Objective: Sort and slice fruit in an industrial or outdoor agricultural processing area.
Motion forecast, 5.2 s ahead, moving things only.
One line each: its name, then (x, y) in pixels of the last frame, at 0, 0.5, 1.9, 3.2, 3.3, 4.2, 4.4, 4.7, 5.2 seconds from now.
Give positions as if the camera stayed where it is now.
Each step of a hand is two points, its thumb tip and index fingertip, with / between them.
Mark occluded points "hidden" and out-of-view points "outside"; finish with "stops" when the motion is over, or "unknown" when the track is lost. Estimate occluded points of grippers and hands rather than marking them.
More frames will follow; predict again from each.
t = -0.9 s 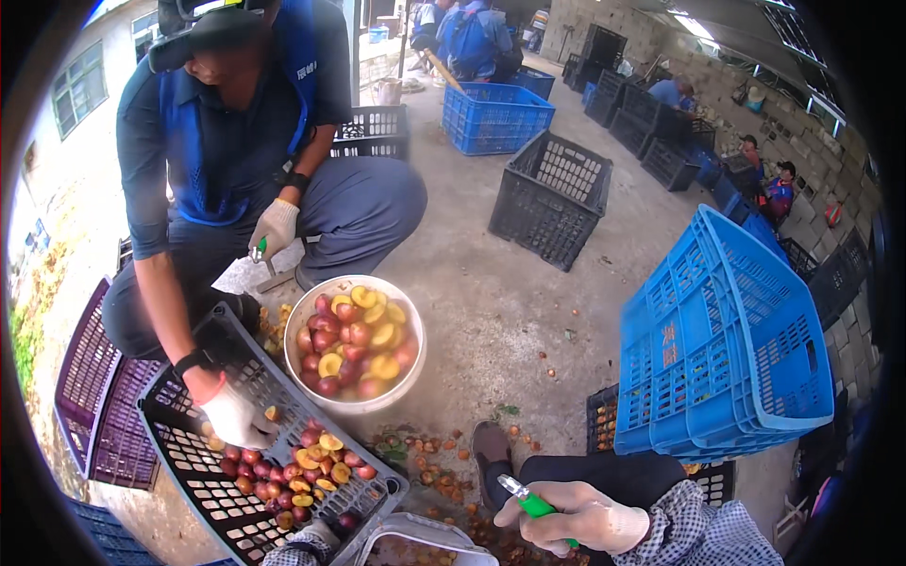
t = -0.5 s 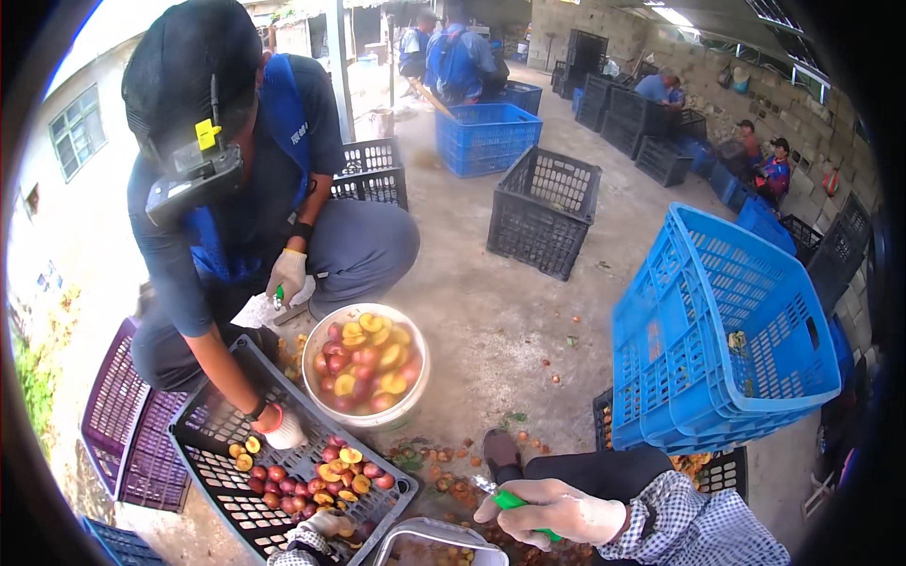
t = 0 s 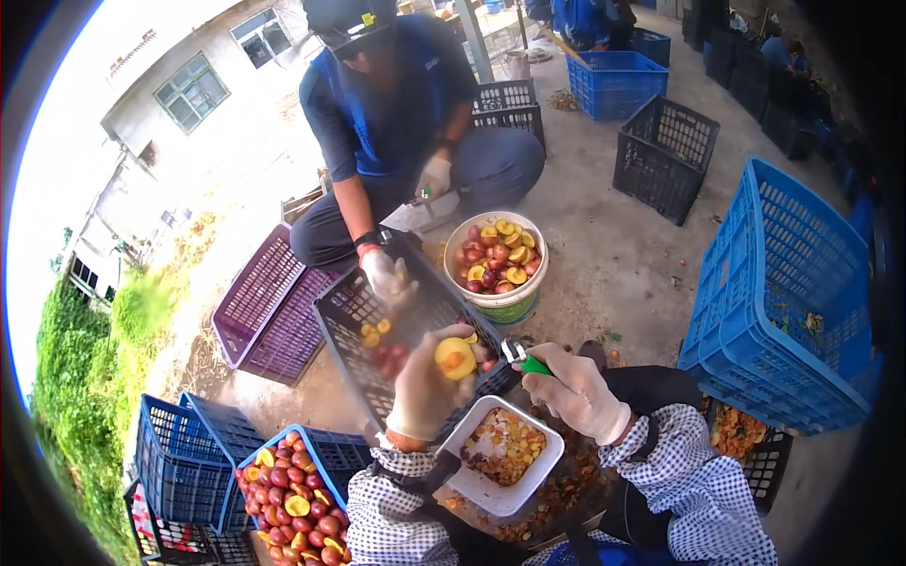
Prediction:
green-handled pitting tool: (532, 364) (497, 410) (519, 418) (530, 424) (536, 418) (594, 384) (599, 386) (579, 384) (520, 370)
red plum half: (454, 357) (461, 403) (463, 388) hidden hidden hidden hidden hidden hidden
red plum half: hidden hidden hidden hidden hidden (476, 417) (473, 417) (471, 405) (466, 358)
left hand: (425, 332)/(468, 332) (441, 391)/(469, 379) (445, 383)/(462, 373) outside outside (464, 423)/(458, 416) (473, 426)/(468, 420) (453, 383)/(462, 386) (441, 336)/(481, 329)
right hand: (530, 381)/(524, 366) (493, 425)/(499, 405) (519, 434)/(528, 423) (538, 426)/(543, 417) (538, 426)/(543, 417) (593, 398)/(586, 396) (595, 402)/(592, 398) (574, 404)/(567, 396) (516, 384)/(520, 374)

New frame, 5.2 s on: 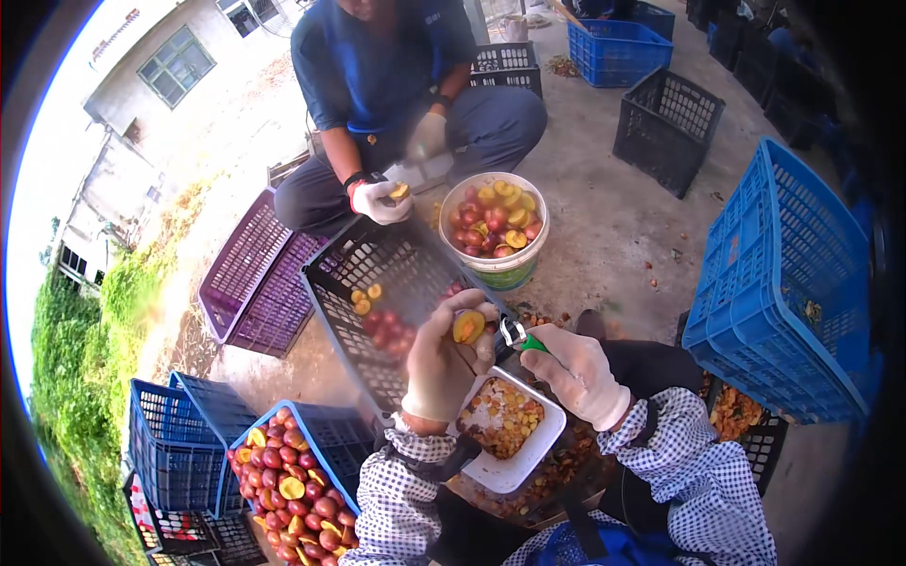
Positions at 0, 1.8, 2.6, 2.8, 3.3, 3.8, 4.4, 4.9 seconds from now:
green-handled pitting tool: (528, 341) (509, 405) (546, 404) (546, 399) (536, 410) (584, 359) (605, 359) (556, 375)
red plum half: (469, 327) (487, 374) outside hidden hidden hidden hidden hidden
red plum half: (463, 365) (463, 365) (463, 365) (463, 365) (463, 365) (463, 365) (478, 378) (360, 285)
left hand: (442, 302)/(485, 295) (459, 351)/(481, 364) outside outside outside (345, 450)/(327, 432) (481, 378)/(473, 368) (371, 288)/(379, 262)
right hand: (525, 357)/(527, 345) (511, 421)/(507, 429) (549, 411)/(561, 398) (550, 409)/(561, 396) (541, 419)/(547, 408) (587, 380)/(574, 375) (601, 377)/(590, 377) (561, 387)/(549, 383)

